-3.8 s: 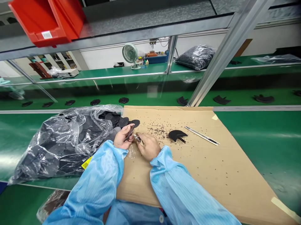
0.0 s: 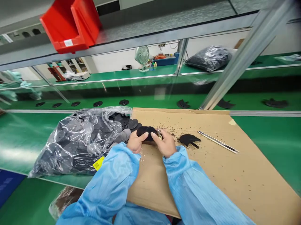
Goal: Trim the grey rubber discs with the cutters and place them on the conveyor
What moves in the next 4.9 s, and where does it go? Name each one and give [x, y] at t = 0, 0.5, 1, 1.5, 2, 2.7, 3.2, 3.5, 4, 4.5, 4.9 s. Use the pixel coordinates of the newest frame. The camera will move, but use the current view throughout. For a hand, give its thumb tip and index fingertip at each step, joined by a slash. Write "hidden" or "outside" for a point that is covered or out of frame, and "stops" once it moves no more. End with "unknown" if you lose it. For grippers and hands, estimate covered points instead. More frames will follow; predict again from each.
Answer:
small metal cutters: [160, 134] [161, 135] [160, 136] [157, 140] [154, 142] [168, 134] [168, 135] [173, 135] [177, 134] [169, 133] [160, 136]
black curved piece with stem: [145, 133] [145, 134] [144, 133] [144, 133] [144, 136] [140, 129] [137, 97] [136, 104] stops
black curved piece with stem: [183, 104] [183, 104] [183, 104] [183, 104] [183, 104] [183, 104] [183, 104] [183, 104] [180, 100] [146, 125] [146, 129]
left hand: [148, 133]/[148, 129] [150, 135]/[151, 133] [150, 135]/[150, 134] [147, 132]/[148, 129] [148, 132]/[149, 135] [146, 130]/[141, 124] [143, 100]/[141, 96] [168, 102]/[163, 97] [178, 104]/[177, 95] [148, 122]/[144, 120] [149, 130]/[145, 129]
right hand: [152, 133]/[152, 131] [151, 136]/[156, 138] [150, 135]/[153, 137] [151, 137]/[147, 132] [151, 139]/[146, 136] [161, 131]/[159, 129] [164, 130]/[161, 130] [171, 129]/[167, 129] [171, 129]/[173, 128] [165, 129]/[166, 125] [158, 137]/[156, 131]

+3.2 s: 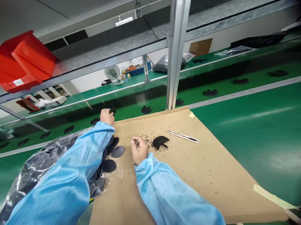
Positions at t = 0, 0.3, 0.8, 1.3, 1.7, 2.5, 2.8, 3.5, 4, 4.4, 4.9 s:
small metal cutters: [137, 144] [143, 142] [148, 139] [139, 141] [132, 146] [131, 146] [131, 146] [130, 148] [128, 153] stops
black curved piece with stem: [112, 111] [113, 118] stops
black curved piece with stem: [146, 110] [146, 110] [147, 106] [111, 142] [110, 146] [112, 146] [113, 146] [116, 149] [116, 153] stops
left hand: [114, 114]/[112, 111] [139, 110]/[135, 106] [147, 110]/[145, 102] [116, 137]/[114, 135] [119, 144]/[118, 143] [120, 145]/[119, 146] [120, 144]/[119, 144] [120, 144]/[121, 141] [122, 145]/[123, 142] stops
right hand: [133, 140]/[131, 140] [139, 137]/[137, 138] [141, 136]/[144, 134] [134, 138]/[135, 134] [130, 147]/[128, 142] [131, 146]/[129, 145] [130, 147]/[129, 145] [130, 151]/[127, 147] [128, 155]/[126, 152] [130, 156]/[128, 154] [130, 156]/[129, 155]

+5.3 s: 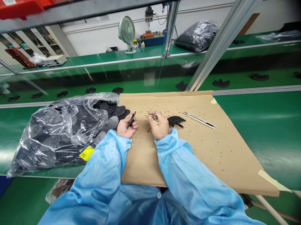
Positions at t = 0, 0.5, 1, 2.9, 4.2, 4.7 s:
small metal cutters: [156, 117] [151, 121] [144, 127] hidden [157, 116] [153, 117]
dark grey rubber disc: hidden hidden hidden [120, 112] [145, 115] [138, 117]
left hand: [134, 116]/[134, 114] [127, 113]/[132, 113] [135, 115]/[137, 115] [143, 123]/[142, 122] [141, 118]/[138, 113] [140, 117]/[137, 113]
right hand: [150, 117]/[148, 114] [146, 120]/[144, 117] [138, 127]/[137, 128] [123, 109]/[122, 109] [150, 114]/[150, 111] [144, 117]/[146, 116]

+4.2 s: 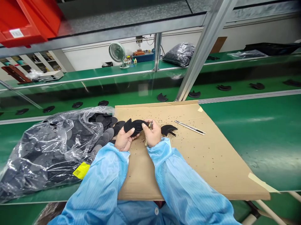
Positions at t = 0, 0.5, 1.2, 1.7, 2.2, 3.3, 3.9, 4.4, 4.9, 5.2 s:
small metal cutters: [150, 126] [146, 127] [145, 129] [143, 132] [142, 132] [152, 130] [149, 126] [145, 124] [137, 129] [137, 129]
black curved piece with stem: [130, 128] [129, 129] [132, 131] [132, 128] [131, 128] [120, 101] stops
black curved piece with stem: [162, 97] [162, 97] [162, 97] [162, 97] [162, 97] [156, 97] [137, 108] [122, 124] [122, 127] [121, 127]
dark grey rubber disc: [139, 126] [132, 127] [134, 130] [132, 127] [132, 127] hidden hidden hidden hidden hidden
left hand: [136, 129]/[133, 124] [134, 128]/[131, 124] [137, 132]/[135, 129] [132, 128]/[133, 127] [132, 127]/[132, 123] [159, 101]/[154, 96] [140, 107]/[134, 106] [125, 123]/[122, 122] [127, 125]/[125, 127] [126, 125]/[123, 127]
right hand: [143, 124]/[144, 121] [138, 127]/[140, 126] [136, 130]/[138, 130] [137, 130]/[131, 127] [137, 129]/[133, 129] [147, 128]/[151, 123] [139, 124]/[151, 119] [141, 126]/[143, 118] [136, 132]/[134, 126] [137, 132]/[134, 127]

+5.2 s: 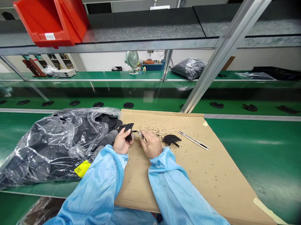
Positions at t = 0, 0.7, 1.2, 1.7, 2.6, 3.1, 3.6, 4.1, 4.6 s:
small metal cutters: [142, 135] [143, 135] [136, 141] [135, 142] [131, 135] [149, 131] [148, 131] [150, 130] [143, 135]
black curved piece with stem: [127, 131] [130, 129] [129, 136] [131, 138] [116, 126] [130, 129] [134, 133] stops
dark grey rubber disc: hidden hidden hidden hidden [127, 139] [140, 130] [138, 132] [138, 133] [133, 132]
left hand: [132, 130]/[128, 131] [131, 128]/[129, 126] [132, 131]/[133, 129] [134, 131]/[134, 131] [122, 126]/[117, 126] [134, 130]/[133, 127] [138, 134]/[135, 129] [139, 134]/[136, 131] [133, 129]/[134, 131]
right hand: [141, 137]/[139, 132] [141, 137]/[139, 131] [135, 144]/[133, 140] [139, 145]/[134, 142] [130, 139]/[129, 133] [143, 131]/[144, 130] [139, 131]/[142, 128] [138, 133]/[144, 131] [138, 134]/[135, 133]

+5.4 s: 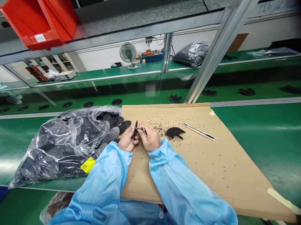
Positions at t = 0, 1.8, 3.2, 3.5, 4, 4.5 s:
small metal cutters: [144, 132] [157, 127] [138, 132] [139, 132] [142, 130] [137, 135]
black curved piece with stem: [135, 129] hidden [130, 100] stops
black curved piece with stem: [175, 98] [183, 90] [122, 128] [122, 128] [125, 125] [124, 129]
left hand: [135, 126]/[138, 128] [165, 89]/[162, 87] [128, 125]/[126, 122] [129, 126]/[126, 122] [128, 126]/[124, 122] [127, 124]/[129, 124]
right hand: [140, 129]/[137, 129] [149, 125]/[156, 123] [138, 135]/[137, 129] [142, 136]/[138, 132] [142, 134]/[139, 129] [139, 139]/[134, 131]

